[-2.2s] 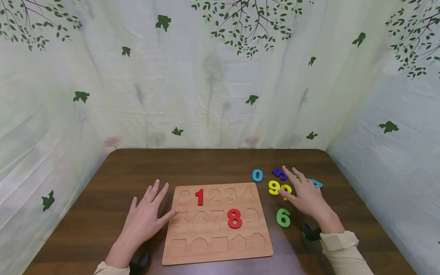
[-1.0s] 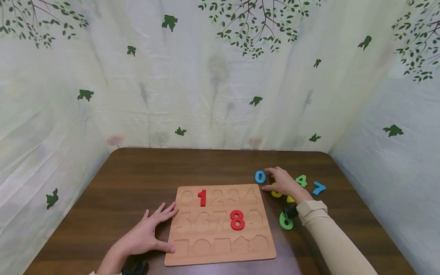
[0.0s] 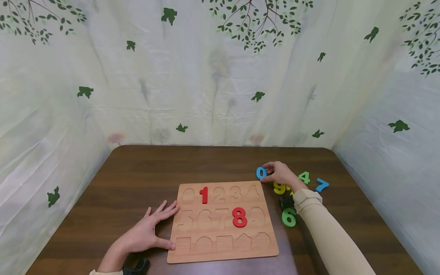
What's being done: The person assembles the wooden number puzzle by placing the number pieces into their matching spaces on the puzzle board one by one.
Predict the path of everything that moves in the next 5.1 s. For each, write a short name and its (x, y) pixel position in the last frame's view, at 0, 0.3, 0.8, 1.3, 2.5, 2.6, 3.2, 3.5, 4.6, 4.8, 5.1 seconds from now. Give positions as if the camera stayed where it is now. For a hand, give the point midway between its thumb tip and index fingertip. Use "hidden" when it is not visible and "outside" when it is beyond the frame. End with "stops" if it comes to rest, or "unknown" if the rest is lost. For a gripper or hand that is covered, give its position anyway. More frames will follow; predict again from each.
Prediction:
blue number 0 piece: (261, 173) (261, 173) (261, 173) (259, 172) (229, 173) (226, 173) (207, 179) (199, 183) (188, 195) stops
left hand: (173, 224) (173, 224) (171, 211) stops
right hand: (255, 173) (255, 173) (255, 173) (254, 172) (222, 173) (219, 174) (201, 179) (193, 184) (182, 195) stops

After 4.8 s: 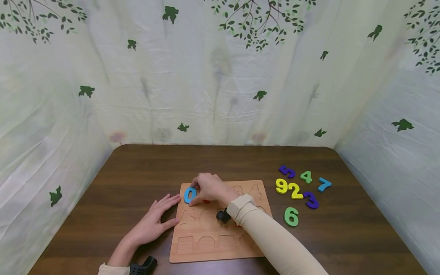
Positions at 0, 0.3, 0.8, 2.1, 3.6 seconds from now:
right hand: (184, 195) (184, 195) (183, 195) (213, 178) (268, 179)

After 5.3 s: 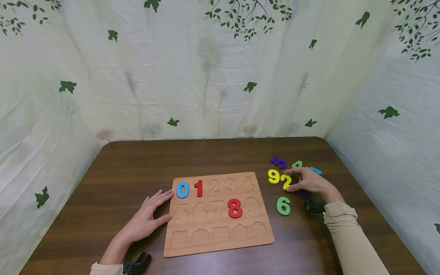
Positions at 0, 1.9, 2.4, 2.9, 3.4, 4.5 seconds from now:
yellow number 2 piece: (287, 182) (271, 172) (252, 171) (228, 178) (217, 185) (214, 188)
right hand: (278, 181) (263, 173) (244, 173) (220, 180) (208, 186) (206, 189)

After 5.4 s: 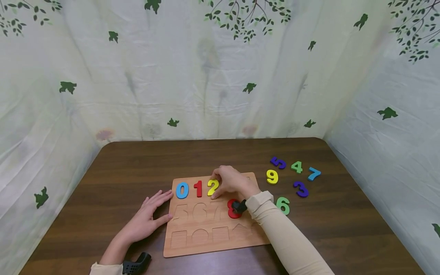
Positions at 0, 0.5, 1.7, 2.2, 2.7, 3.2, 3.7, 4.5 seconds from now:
right hand: (205, 188) (205, 188) (213, 182) (230, 174) (249, 172) (267, 175) (281, 181) (291, 187)

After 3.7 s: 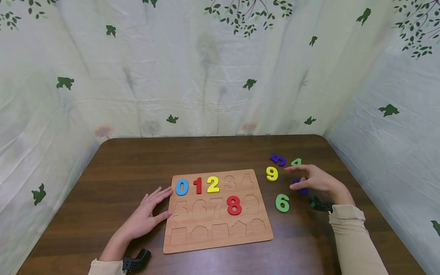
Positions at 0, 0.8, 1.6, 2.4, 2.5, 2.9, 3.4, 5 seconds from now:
purple number 3 piece: (301, 186) (301, 186) (303, 186) (303, 186) (303, 186) (303, 187) (303, 185) (271, 171)
right hand: (281, 179) (291, 185) (294, 186) (294, 186) (294, 186) (295, 187) (295, 186) (264, 172)

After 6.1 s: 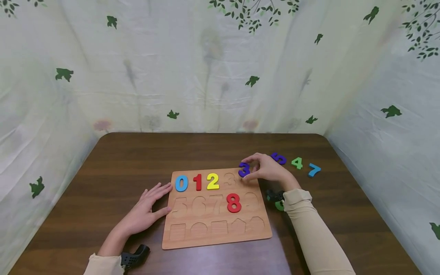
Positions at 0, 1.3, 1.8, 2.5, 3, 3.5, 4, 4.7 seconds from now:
purple number 3 piece: (244, 170) (229, 179) stops
right hand: (236, 171) (221, 179) (221, 180) (222, 180) (221, 180) (224, 177) (253, 163) (287, 163)

